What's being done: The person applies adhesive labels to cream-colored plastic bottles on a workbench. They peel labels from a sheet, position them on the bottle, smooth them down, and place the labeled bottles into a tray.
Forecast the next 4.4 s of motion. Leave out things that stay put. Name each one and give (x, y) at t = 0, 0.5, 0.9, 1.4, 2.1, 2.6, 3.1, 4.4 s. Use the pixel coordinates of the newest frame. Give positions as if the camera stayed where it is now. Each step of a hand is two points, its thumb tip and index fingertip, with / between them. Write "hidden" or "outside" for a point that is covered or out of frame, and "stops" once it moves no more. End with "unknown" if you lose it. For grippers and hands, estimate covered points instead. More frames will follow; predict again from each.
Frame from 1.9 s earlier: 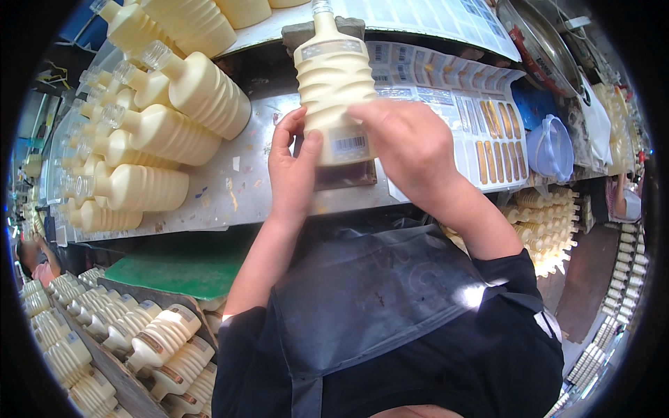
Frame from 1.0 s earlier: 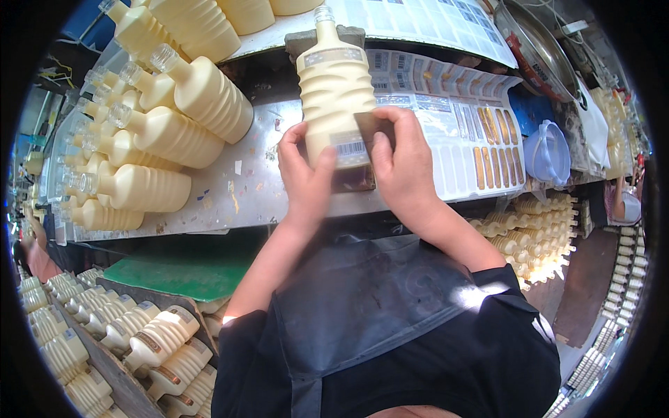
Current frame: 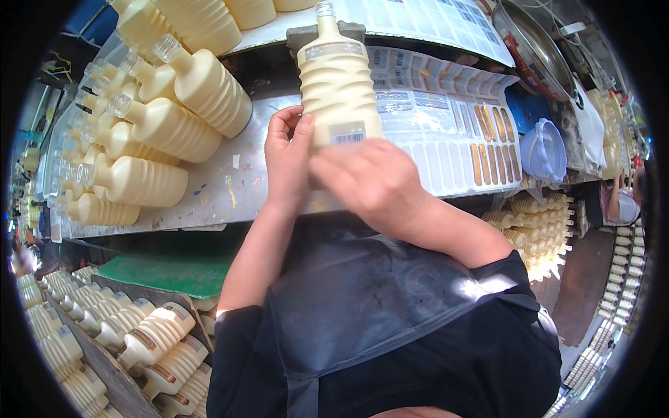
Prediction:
cream ribbed bottle with barcode: (339, 97) (338, 97) (337, 99) (314, 124) (59, 356) (67, 343) hidden hidden
cream ribbed bottle: (211, 91) (211, 91) (211, 91) (211, 91) (211, 91) (211, 91) (216, 100) (330, 110)
flat brown scraper card: (362, 139) (359, 141) (349, 136) (382, 126) (321, 69) (308, 104) (231, 90) (417, 192)
left hand: (307, 117)/(303, 109) (293, 82)/(296, 73) (289, 42)/(314, 44) (273, 67)/(277, 66) unknown
right hand: (340, 182)/(325, 165) (362, 147)/(364, 123) (373, 147)/(359, 131) (387, 126)/(382, 113) (340, 63)/(314, 38) (258, 79)/(266, 92) (184, 73)/(200, 47) (410, 151)/(410, 139)

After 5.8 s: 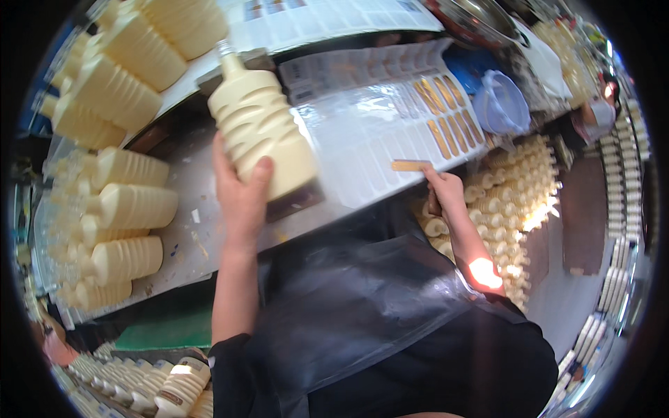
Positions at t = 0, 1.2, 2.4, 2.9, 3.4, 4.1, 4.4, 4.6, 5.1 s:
cream ribbed bottle: (261, 133) (266, 133) (266, 129) (273, 130) (276, 138) (272, 141) stops
flat brown scraper card: (433, 203) (343, 177) (415, 231) (414, 214) (300, 112) (314, 112) (314, 115) (323, 108) (313, 124)
silver strip label: (337, 112) (321, 118) (377, 172) (387, 178) (244, 93) (254, 96) (252, 98) stops
left hand: (265, 155)/(224, 131) (264, 159)/(227, 133) (268, 154)/(231, 131) (277, 157)/(238, 130) (251, 146)/(220, 126) (227, 100)/(223, 99) stops
right hand: (425, 166)/(428, 189) (335, 140)/(321, 121) (400, 198)/(402, 194) (399, 179)/(398, 185) (252, 81)/(259, 86) (273, 79)/(278, 84) (272, 81)/(280, 86) (280, 79)/(285, 82) (268, 83)/(274, 82)

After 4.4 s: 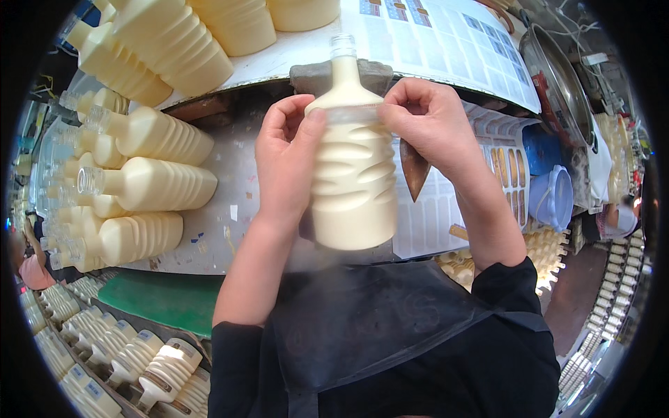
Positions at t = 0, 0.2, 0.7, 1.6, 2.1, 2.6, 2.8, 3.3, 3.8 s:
flat brown scraper card: (414, 167) (422, 159) (404, 171) (395, 178) (400, 179) (393, 178) (395, 179) (419, 175) (402, 176)
left hand: (320, 110)/(312, 100) (319, 109)/(311, 100) (320, 112)/(310, 100) (338, 115)/(318, 96) (337, 115)/(316, 97) (341, 112)/(319, 96) (343, 113)/(319, 95) (306, 108)/(314, 95) (311, 109)/(323, 102)
right hand: (382, 107)/(387, 116) (388, 105)/(390, 109) (374, 105)/(376, 102) (373, 108)/(374, 103) (383, 101)/(375, 95) (366, 110)/(374, 104) (367, 108)/(374, 103) (397, 104)/(374, 96) (372, 107)/(367, 105)

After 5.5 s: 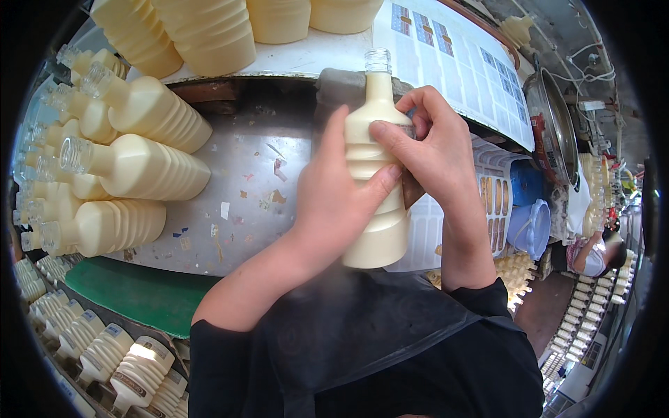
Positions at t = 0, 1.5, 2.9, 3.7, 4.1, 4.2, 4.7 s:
flat brown scraper card: (412, 188) (413, 189) (407, 136) (382, 137) (377, 137) (365, 145) (405, 103)
silver strip label: (392, 131) (369, 132) (359, 130) (378, 129) (383, 128) (382, 130) (360, 131)
right hand: (379, 129)/(406, 114) (405, 119)/(381, 116) (422, 130)/(419, 107) (386, 183)/(378, 159) (385, 180)/(372, 153) (378, 185)/(363, 162) (416, 104)/(427, 70)

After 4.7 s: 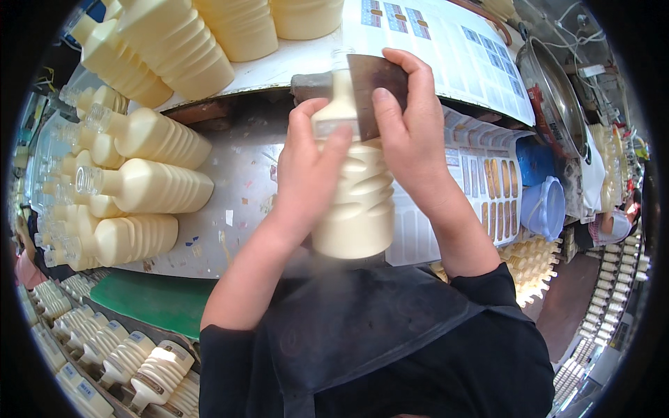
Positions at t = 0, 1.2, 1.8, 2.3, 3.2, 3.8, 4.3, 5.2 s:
flat brown scraper card: (374, 94) (382, 172) (403, 144) (392, 132) (389, 107) (388, 92) (390, 95) (396, 92)
silver strip label: (339, 129) (346, 126) (349, 125) (342, 125) (356, 123) (350, 127) (343, 127) (354, 125)
left hand: (346, 128)/(320, 104) (340, 121)/(321, 100) (340, 118)/(321, 99) (310, 118)/(320, 108) (277, 131)/(317, 113) (351, 182)/(313, 120) (352, 179)/(300, 126) (362, 181)/(322, 118)
right hand: (385, 93)/(392, 57) (359, 128)/(361, 113) (406, 99)/(382, 101) (407, 125)/(409, 96) (317, 173)/(307, 152) (396, 88)/(401, 60) (400, 92)/(406, 63) (399, 90)/(408, 61)

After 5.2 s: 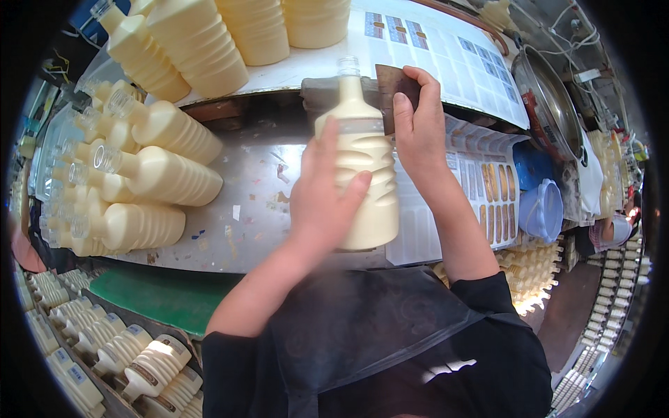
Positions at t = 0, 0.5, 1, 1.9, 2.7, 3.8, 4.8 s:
cream ribbed bottle: (359, 172) (356, 172) (355, 172) (356, 175) (345, 171) (349, 166) (343, 171)
flat brown scraper card: (395, 96) (396, 101) (399, 127) (398, 128) (479, 250) (455, 276) (419, 159)
silver strip label: (358, 125) (351, 126) (350, 125) (351, 125) (340, 115) (346, 113) (340, 121)
left hand: (364, 177)/(328, 118) (353, 174)/(309, 123) (360, 172)/(310, 128) (354, 173)/(315, 122) (342, 188)/(298, 140) (335, 217)/(306, 171) (334, 227)/(299, 179)
right hand: (398, 94)/(407, 68) (400, 98)/(407, 72) (390, 126)/(389, 101) (406, 119)/(411, 104) (486, 222)/(479, 224) (462, 243)/(461, 260) (414, 125)/(417, 122)

